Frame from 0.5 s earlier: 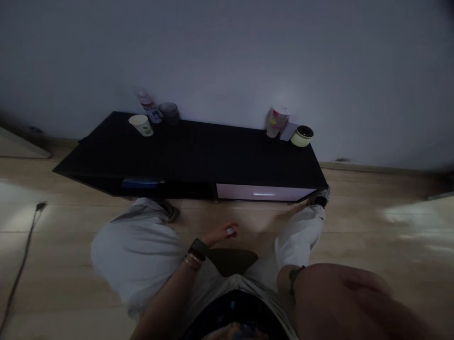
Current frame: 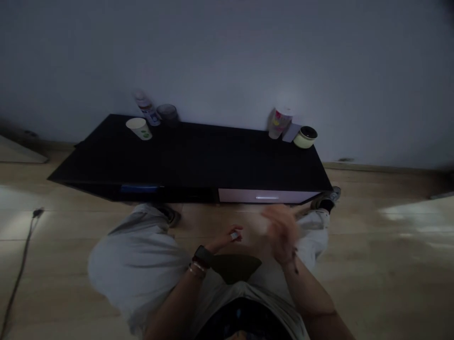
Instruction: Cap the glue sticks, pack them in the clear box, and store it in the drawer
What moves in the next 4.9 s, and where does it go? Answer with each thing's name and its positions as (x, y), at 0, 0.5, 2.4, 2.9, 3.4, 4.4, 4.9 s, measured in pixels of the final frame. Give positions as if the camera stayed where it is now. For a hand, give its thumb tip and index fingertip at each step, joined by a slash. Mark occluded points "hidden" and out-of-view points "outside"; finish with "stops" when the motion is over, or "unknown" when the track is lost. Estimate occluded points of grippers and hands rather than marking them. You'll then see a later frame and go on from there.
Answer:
pale drawer with metal handle: (267, 196) (267, 196) (264, 223) (265, 196) stops
clear box with orange latches: hidden hidden (259, 191) (242, 160) (239, 154) stops
clear lid with orange handle: hidden hidden (262, 179) (243, 148) (238, 142) stops
left hand: (242, 234)/(243, 231) (239, 227)/(239, 226) (249, 234)/(250, 237) (233, 194)/(236, 186) (208, 139)/(210, 143) (211, 142)/(212, 145) (213, 146)/(216, 150)
right hand: (252, 212)/(251, 210) (258, 191)/(258, 193) (266, 184)/(262, 177) (244, 151)/(242, 146) (263, 143)/(267, 146) (234, 144)/(238, 140) (235, 143)/(239, 140)

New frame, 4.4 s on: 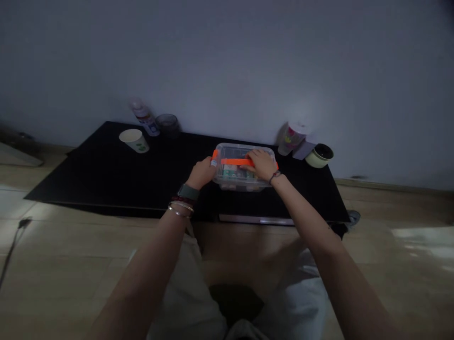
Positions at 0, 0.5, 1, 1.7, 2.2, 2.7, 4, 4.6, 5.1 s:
clear box with orange latches: (244, 173) (243, 174) (243, 170) (221, 165) (220, 161) (220, 161) (218, 155) stops
clear lid with orange handle: (244, 162) (244, 163) (269, 173) (295, 183) stops
green and white glue stick: hidden hidden (226, 166) (226, 166) (226, 166) (226, 146) (304, 207) (261, 179) hidden
left hand: (214, 162)/(214, 164) (216, 166)/(219, 170) (214, 165)/(216, 169) (185, 172)/(189, 171) (204, 174)/(208, 165) (213, 180)/(214, 172) (237, 223)/(235, 223) (233, 189)/(233, 184) (228, 181)/(232, 169)

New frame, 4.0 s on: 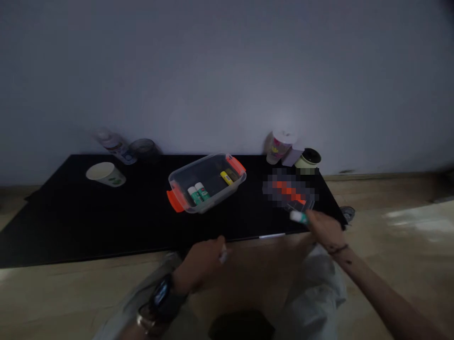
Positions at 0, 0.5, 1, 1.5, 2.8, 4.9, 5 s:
green and white glue stick: (300, 217) (252, 192) hidden hidden (252, 196) stops
green and white glue stick: (203, 193) (203, 193) (203, 193) (203, 193) (203, 193) (230, 236) (224, 233)
yellow glue stick: (227, 178) (227, 178) (227, 178) (213, 171) (225, 242) (216, 214) (216, 214)
yellow glue cap: hidden hidden hidden hidden (319, 182) (260, 180) (260, 180)
white glue cap: hidden hidden hidden hidden hidden (274, 193) (255, 209)
left hand: (233, 252)/(231, 250) (224, 212)/(224, 206) (217, 203)/(220, 189) (217, 211)/(219, 198) (224, 225)/(232, 251) (229, 239)/(228, 247) (226, 234)/(224, 237)
right hand: (301, 219)/(299, 218) (252, 196)/(257, 192) (211, 163)/(211, 160) (204, 171)/(206, 167) (281, 182)/(275, 195) (258, 200)/(262, 203) (252, 210)/(255, 208)

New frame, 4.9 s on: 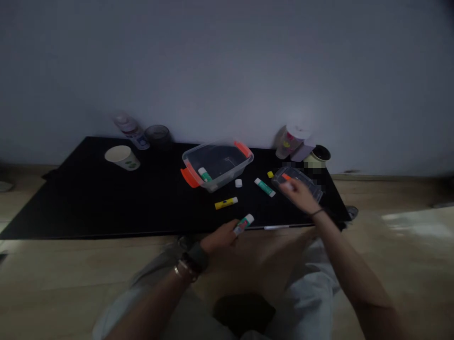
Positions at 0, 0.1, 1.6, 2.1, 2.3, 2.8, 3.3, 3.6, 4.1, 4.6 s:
green and white glue stick: (244, 224) (237, 221) hidden (247, 197) stops
green and white glue stick: (206, 178) (206, 178) hidden (244, 221) (247, 238) (234, 216) (237, 198) (243, 200) stops
yellow glue stick: (226, 203) (226, 203) (226, 203) (226, 203) (226, 203) (226, 203) (221, 190) (227, 187) (223, 192) (223, 192)
white glue cap: (287, 187) (266, 201) (255, 185) stops
white glue cap: hidden hidden hidden hidden (257, 219) (261, 202) (265, 190) stops
left hand: (243, 227)/(241, 234) (239, 222)/(236, 225) (229, 207)/(226, 205) (249, 219)/(249, 217) (253, 236)/(251, 244) (235, 220)/(233, 220) (236, 203)/(233, 197) (233, 201)/(229, 191) unknown
right hand: (272, 192)/(275, 195) (265, 202)/(267, 200) unknown

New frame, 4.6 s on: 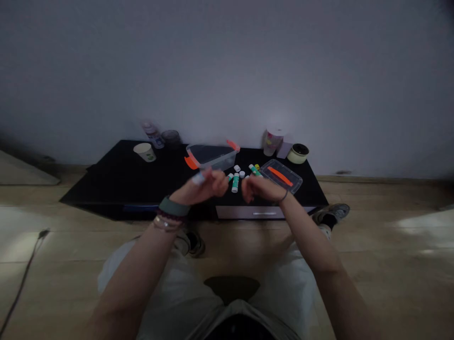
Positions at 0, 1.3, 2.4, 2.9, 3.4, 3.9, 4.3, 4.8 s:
green and white glue stick: (235, 183) (235, 183) (227, 184) (224, 182) (227, 181) (232, 176) (235, 179) (234, 180)
white glue cap: (249, 177) (249, 177) (249, 177) (247, 180) (233, 167) (246, 167) (244, 170) (241, 170)
left hand: (210, 159)/(216, 179) (212, 160)/(215, 177) (229, 178)/(229, 183) (230, 177)/(226, 184) (231, 179)/(230, 184) (235, 171)/(235, 177) (238, 176)/(236, 181) (239, 175)/(239, 181)
right hand: (245, 175)/(245, 198) (263, 160)/(259, 178) (227, 185)/(230, 190) (245, 182)/(247, 179) (233, 166)/(232, 164) (243, 172)/(244, 165) (241, 172)/(243, 171) (239, 164)/(242, 172)

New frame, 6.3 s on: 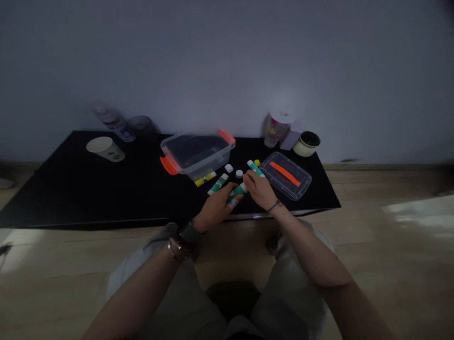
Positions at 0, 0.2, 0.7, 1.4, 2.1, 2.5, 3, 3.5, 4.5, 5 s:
green and white glue stick: (237, 195) (236, 194) (223, 182) hidden hidden (193, 170) stops
green and white glue stick: (218, 184) (218, 184) (218, 184) (218, 184) (218, 184) (218, 184) (228, 184) (223, 194) (232, 197) (234, 209)
white glue cap: (239, 174) (239, 174) (239, 174) (239, 174) (239, 174) (239, 174) (239, 174) (241, 177) (242, 182) (245, 194)
white glue cap: hidden hidden (231, 170) hidden hidden (188, 161) stops
left hand: (242, 196)/(239, 190) (242, 195)/(243, 195) (226, 180)/(224, 173) unknown
right hand: (242, 175)/(245, 185) (243, 180)/(244, 185) (241, 184)/(244, 176) (238, 191)/(239, 172) (240, 192)/(241, 179) (245, 197)/(248, 192) (246, 183)/(245, 175) (242, 180)/(239, 174) (238, 181)/(242, 183) (240, 186)/(244, 195)

